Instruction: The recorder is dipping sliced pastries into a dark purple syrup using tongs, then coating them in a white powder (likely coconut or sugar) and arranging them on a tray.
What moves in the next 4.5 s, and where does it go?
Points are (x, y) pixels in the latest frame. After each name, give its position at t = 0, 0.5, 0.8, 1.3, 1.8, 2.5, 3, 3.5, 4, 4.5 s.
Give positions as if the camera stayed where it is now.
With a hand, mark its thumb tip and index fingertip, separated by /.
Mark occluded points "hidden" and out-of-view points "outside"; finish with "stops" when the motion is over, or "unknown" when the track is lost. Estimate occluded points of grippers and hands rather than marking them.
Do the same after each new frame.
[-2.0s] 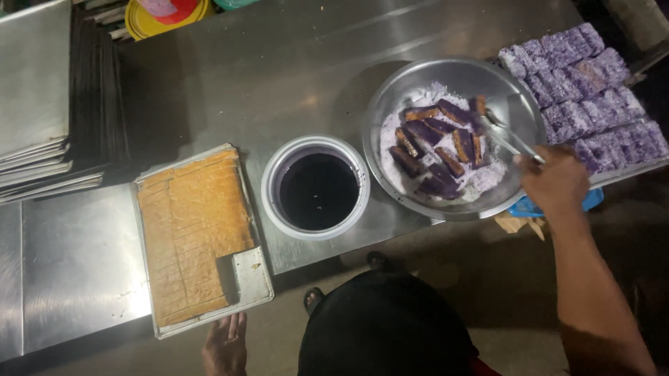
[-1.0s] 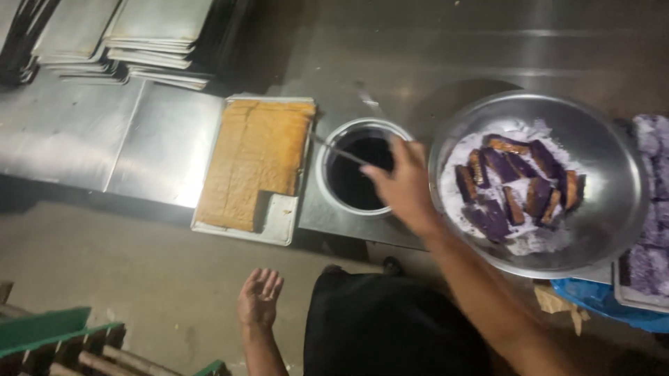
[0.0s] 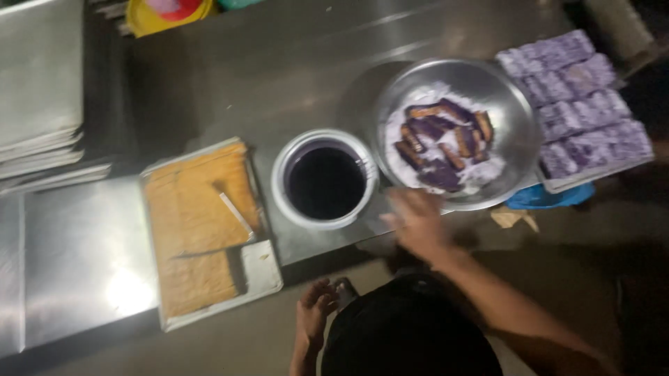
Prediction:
large steel mixing bowl: (458, 135) (458, 135) (457, 133) (441, 111) (426, 90) (430, 103) (436, 128) (440, 144) (448, 141) (446, 137)
left hand: (323, 290)/(328, 282) (351, 216)/(352, 217) (338, 222)/(335, 228) (329, 246)/(316, 246) (347, 278)/(338, 277) (371, 258)/(366, 255) (391, 241)/(388, 240) (410, 220)/(407, 218) (427, 183)/(418, 179) (417, 200)/(410, 197)
right hand: (384, 218)/(392, 193) (463, 219)/(461, 198) (471, 214)/(466, 197) (455, 190)/(449, 178) (438, 161)/(436, 157) (458, 193)/(453, 188) (455, 190)/(454, 193) (464, 195)/(456, 189) (462, 150)/(459, 145) (451, 153)/(456, 148)

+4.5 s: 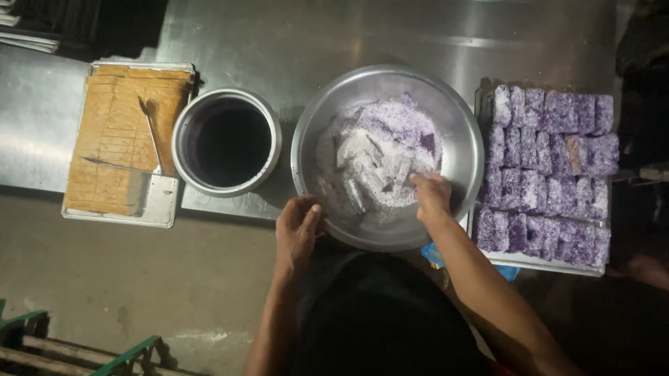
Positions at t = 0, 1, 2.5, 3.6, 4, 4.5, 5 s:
purple coated pastry slice: (402, 187) (411, 189) (524, 190) (524, 190) (524, 190) (524, 190) hidden
purple coated pastry slice: hidden hidden (423, 149) (414, 156) (409, 157) (410, 164) (542, 174)
left hand: (316, 206)/(317, 200) (314, 204)/(314, 195) (318, 259)/(314, 253) (287, 249)/(286, 247) (289, 251)/(291, 249) (293, 248)/(294, 244) (306, 241)/(307, 240)
right hand: (412, 175)/(425, 173) (404, 192)/(421, 186) (530, 187)/(546, 178) (422, 168)/(427, 145) (414, 169)/(425, 157) (415, 184)/(423, 164) (524, 181)/(556, 167)

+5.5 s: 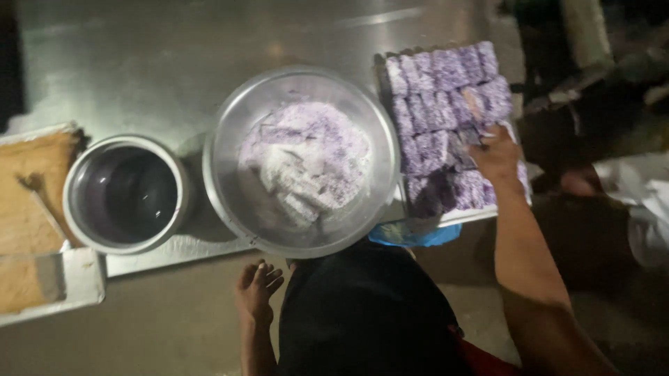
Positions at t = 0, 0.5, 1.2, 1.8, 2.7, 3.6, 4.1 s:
purple coated pastry slice: hidden (324, 126) (328, 139) (331, 131) (475, 151) stops
left hand: (261, 265)/(264, 263) (248, 280)/(252, 274) (235, 288)/(238, 283) (243, 268)/(248, 266) (256, 270)/(259, 267) (235, 286)/(238, 282) (237, 284)/(240, 278)
right hand: (469, 149)/(493, 129) (327, 128)/(328, 106) (336, 146)/(341, 129) (335, 149)/(342, 129) (483, 152)/(490, 142) (328, 163)/(336, 142) (326, 173)/(322, 135)

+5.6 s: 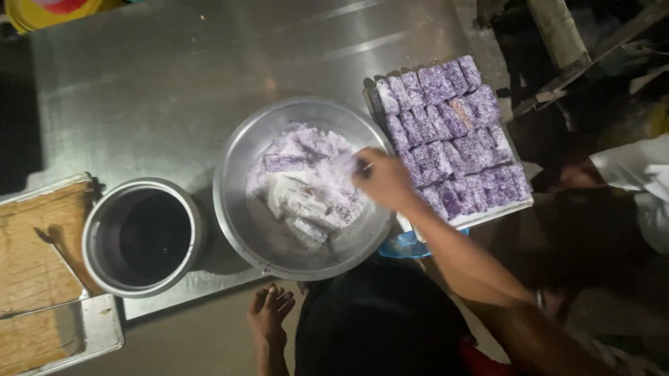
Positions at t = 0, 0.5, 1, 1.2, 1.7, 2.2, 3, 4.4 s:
purple coated pastry slice: (353, 165) (486, 143) (491, 150) stops
purple coated pastry slice: (284, 162) (284, 162) (284, 162) (284, 162) (293, 166) (318, 189) (332, 187) hidden
left hand: (271, 287)/(274, 287) (275, 287)/(277, 288) (270, 299)/(273, 295) (267, 301)/(270, 297) (248, 330)/(252, 327) (254, 315)/(258, 311) (262, 296)/(266, 296) (247, 290)/(261, 286)
right hand: (354, 175)/(356, 160) (483, 151)/(499, 139) (443, 135)/(450, 122) (334, 156)/(331, 137) (307, 172)/(295, 158) (330, 196)/(318, 174) (336, 198)/(337, 177) (390, 136)/(389, 116)

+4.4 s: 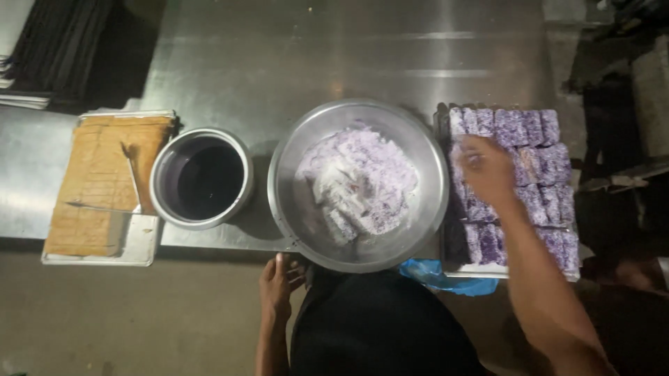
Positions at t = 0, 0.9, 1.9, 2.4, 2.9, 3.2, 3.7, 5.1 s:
purple coated pastry slice: hidden (370, 180) (426, 181) (466, 229) (464, 225) hidden hidden (465, 238)
purple coated pastry slice: hidden hidden hidden hidden hidden hidden (364, 193) (484, 235)
left hand: (279, 256)/(291, 258) (291, 252)/(294, 251) (303, 245)/(309, 246) (308, 248)/(311, 246) (301, 251)/(305, 250) (298, 255)/(301, 256) (275, 275)/(279, 273) (301, 259)/(303, 259)
right hand: (457, 157)/(462, 138) (377, 187)/(373, 174) (417, 189)/(426, 173) (464, 242)/(473, 236) (463, 235)/(479, 222) (407, 197)/(419, 182) (374, 200)/(380, 189) (480, 247)/(494, 239)

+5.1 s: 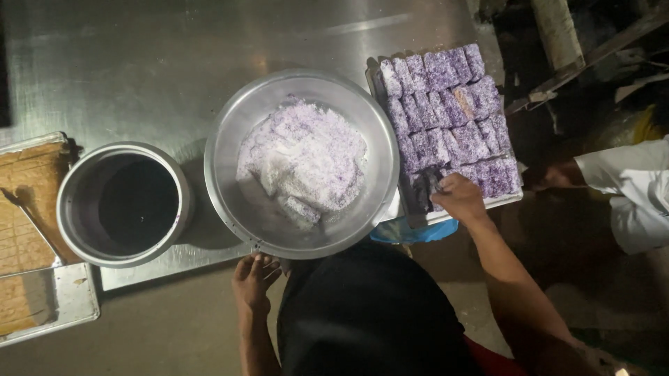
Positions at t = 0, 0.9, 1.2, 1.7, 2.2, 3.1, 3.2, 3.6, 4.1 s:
purple coated pastry slice: (302, 210) (304, 210) (331, 151) (320, 156) (319, 154) (444, 141) (451, 161) (436, 182) (437, 189)
left hand: (260, 257)/(262, 255) (234, 284)/(237, 280) (229, 285)/(233, 282) (231, 278)/(235, 276) (237, 272)/(242, 270) (251, 263)/(254, 260) (256, 262)/(259, 259) (253, 261)/(257, 258) (243, 270)/(247, 265)
right hand: (431, 197)/(443, 185) (303, 210)/(298, 194) (323, 158)/(332, 152) (321, 164)/(323, 146) (323, 167)/(327, 152) (440, 151)/(450, 143) (449, 170)/(462, 162) (434, 186)/(449, 175) (320, 174)/(318, 155)

